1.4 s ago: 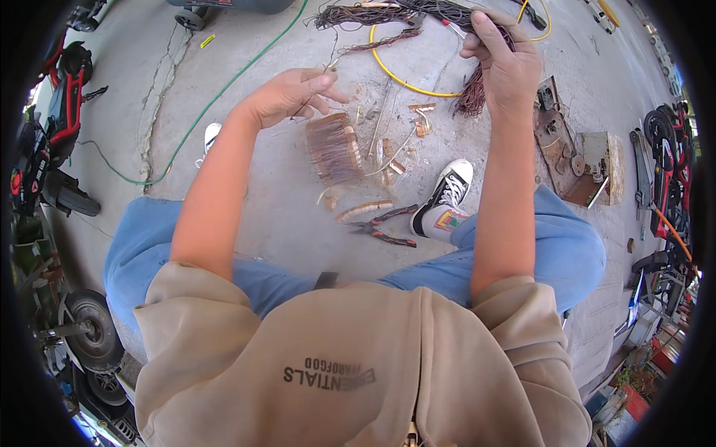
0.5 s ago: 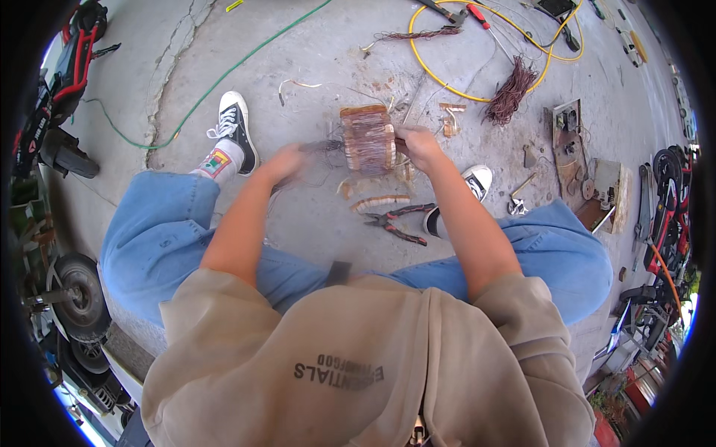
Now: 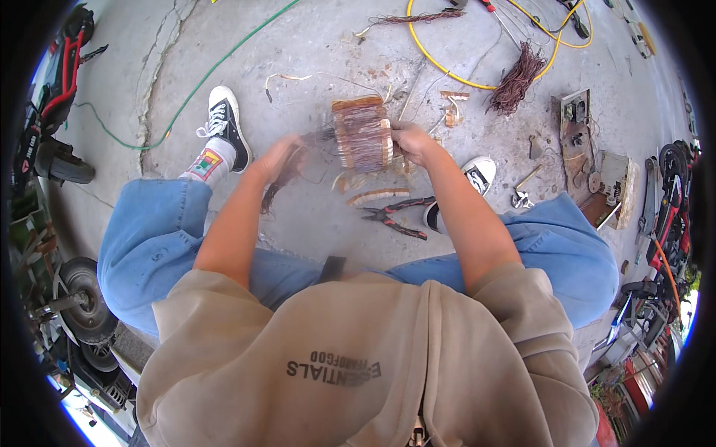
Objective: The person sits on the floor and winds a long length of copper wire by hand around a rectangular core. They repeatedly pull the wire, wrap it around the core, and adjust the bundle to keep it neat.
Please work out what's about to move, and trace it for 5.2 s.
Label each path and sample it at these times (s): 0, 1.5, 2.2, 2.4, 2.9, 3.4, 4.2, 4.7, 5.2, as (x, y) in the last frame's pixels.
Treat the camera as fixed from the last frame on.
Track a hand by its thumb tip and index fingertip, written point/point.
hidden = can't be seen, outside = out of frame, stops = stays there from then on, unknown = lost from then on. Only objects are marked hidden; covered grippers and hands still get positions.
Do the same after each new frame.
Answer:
dark twisted copper wire bundle: (314, 140) (399, 138) (447, 9) (470, 56) (655, 78) hidden (378, 114) (397, 189) (397, 127)
rectangular copper-wound coil: (362, 134) (363, 131) (368, 137) (364, 132) (369, 137) (339, 270) stops
left hand: (301, 142)/(308, 148) (336, 150)/(329, 130) (361, 98)/(358, 91) (345, 102)/(326, 113) (361, 117)/(327, 116) (344, 36)/(348, 62) (415, 175)/(384, 115) (434, 222)/(406, 220) (377, 138)/(366, 120)
right hand: (379, 131)/(373, 129) (395, 119)/(388, 127) outside/(497, 18) (486, 50)/(490, 60) unknown

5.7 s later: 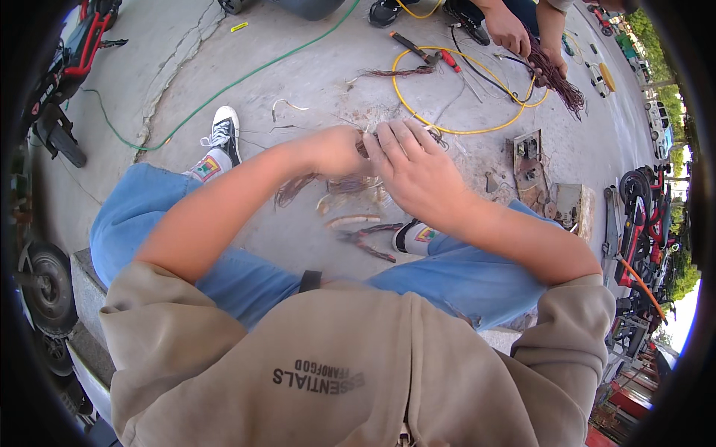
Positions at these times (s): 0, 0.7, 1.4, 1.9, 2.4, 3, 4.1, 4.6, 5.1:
dark twisted copper wire bundle: (362, 150) (358, 149) (352, 155) (423, 214) (357, 183) (339, 135) (261, 125) (234, 145) (261, 212)
left hand: (368, 175)/(355, 163) (339, 157)/(332, 139) (354, 197)/(324, 215) (422, 283)/(365, 263) (316, 195)/(308, 179) (308, 126)/(308, 111) (252, 78)/(273, 111) (167, 112)/(240, 136) (282, 234)/(291, 248)
right hand: (392, 165)/(377, 129) (367, 187)/(397, 193) (433, 192)/(404, 199) (442, 153)/(429, 145) (394, 186)/(391, 169) (344, 173)/(364, 181) (266, 175)/(277, 170) (258, 182)/(262, 172) (273, 171)/(273, 166)

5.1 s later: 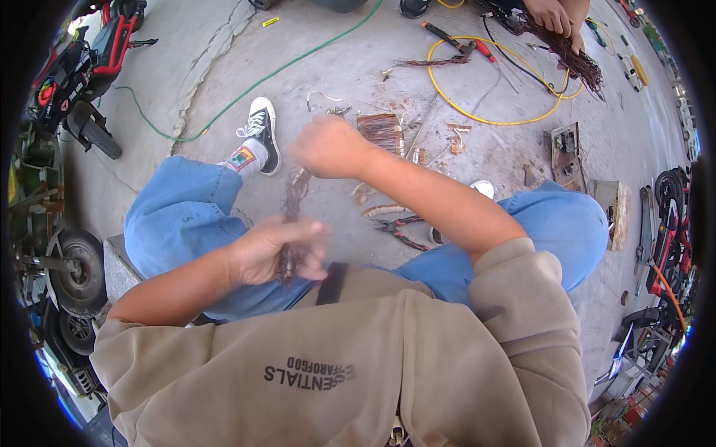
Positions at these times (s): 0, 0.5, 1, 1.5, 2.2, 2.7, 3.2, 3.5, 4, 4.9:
dark twisted copper wire bundle: (294, 198) (272, 149) (292, 134) (331, 97) (349, 117) (376, 129) (334, 152) (320, 140) (335, 116) (353, 149)
left hand: (313, 219)/(323, 234) (240, 158)/(235, 143) (252, 150)/(247, 138) (323, 138)/(306, 123) (365, 115)/(356, 123) (376, 136)/(370, 128) (340, 141)/(341, 150) (327, 136)/(326, 143) (340, 121)/(332, 109) (361, 146)/(362, 144)
right hand: (307, 158)/(307, 153) (295, 158)/(307, 155) (334, 135)/(331, 120) (361, 74)/(358, 82) (357, 85)/(357, 44) (394, 136)/(399, 131) (378, 94)/(383, 87) (432, 129)/(436, 133) (429, 148)/(433, 155) (413, 131)/(409, 142)

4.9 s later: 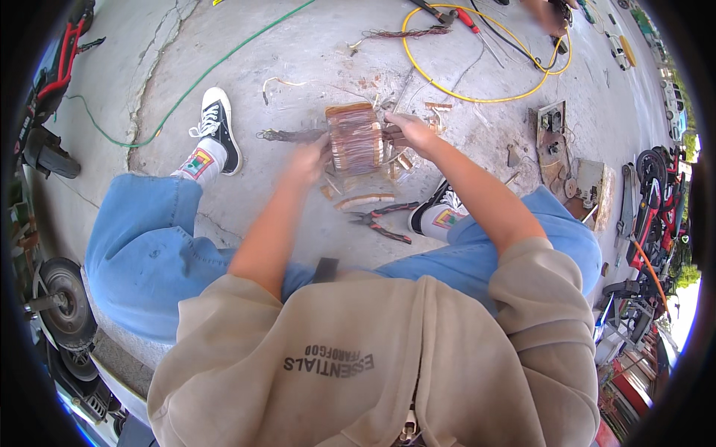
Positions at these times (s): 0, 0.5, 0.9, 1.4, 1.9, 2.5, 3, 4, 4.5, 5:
dark twisted copper wire bundle: (320, 136) (322, 134) (389, 124) (397, 121) (491, 22) (542, 45) (497, 30) (234, 42) (272, 158) (390, 135)
left hand: (329, 132)/(330, 130) (308, 138)/(313, 138) (301, 139)/(303, 141) (328, 147)/(331, 151) (316, 102)/(316, 97) (390, 83)/(384, 99) (227, 39)/(214, 70) (253, 125)/(220, 129) (276, 171)/(268, 161) (328, 147)/(331, 137)
right hand: (387, 114)/(383, 123) (390, 117)/(391, 125) (400, 112)/(400, 113) (400, 115)/(390, 115) (495, 11)/(504, 8) (529, 43)/(531, 25) (479, 28)/(484, 27) (199, 91)/(220, 100) (411, 107)/(412, 110) (387, 122)/(380, 122)

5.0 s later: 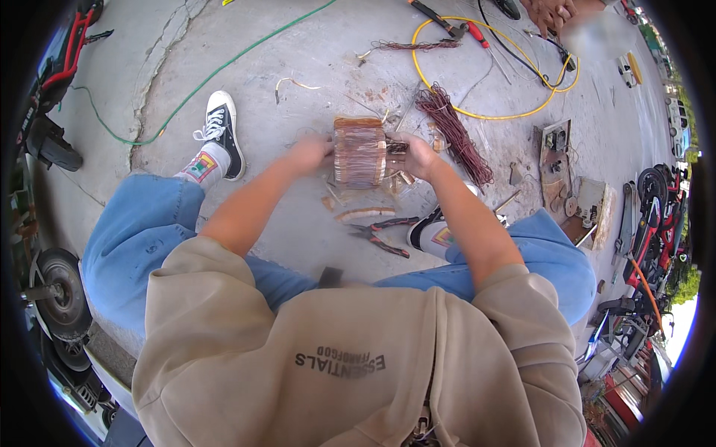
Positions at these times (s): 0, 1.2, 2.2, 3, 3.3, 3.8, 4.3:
dark twisted copper wire bundle: (394, 149) (622, 87) (478, 50) (266, 99) (331, 103) (274, 127) (285, 130)
left hand: (332, 157)/(336, 147) (418, 128)/(405, 125) (502, 119)/(460, 92) (301, 138)/(269, 106) (352, 113)/(343, 112) (286, 125)/(280, 130) (277, 112)/(286, 114)

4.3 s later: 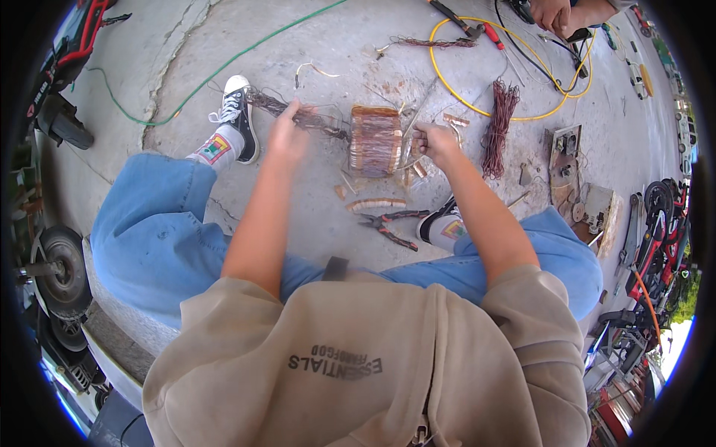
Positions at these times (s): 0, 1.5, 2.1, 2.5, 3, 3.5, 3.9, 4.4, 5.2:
dark twisted copper wire bundle: (302, 116) (343, 134) (404, 136) (409, 130) (465, 61) (659, 139) (610, 117) (462, 100) (553, 125)
left hand: (295, 98)/(304, 101) (327, 126)/(329, 132) (332, 113)/(332, 119) (330, 127)/(334, 129) (320, 97)/(313, 97) (497, 61)/(471, 92) unknown
right hand: (416, 124)/(414, 128) (404, 126)/(404, 131) (426, 124)/(422, 127) (400, 122)/(393, 129) (471, 91)/(482, 76) (677, 129)/(674, 126) (647, 91)/(639, 93) (435, 99)/(440, 113) (537, 125)/(551, 140)

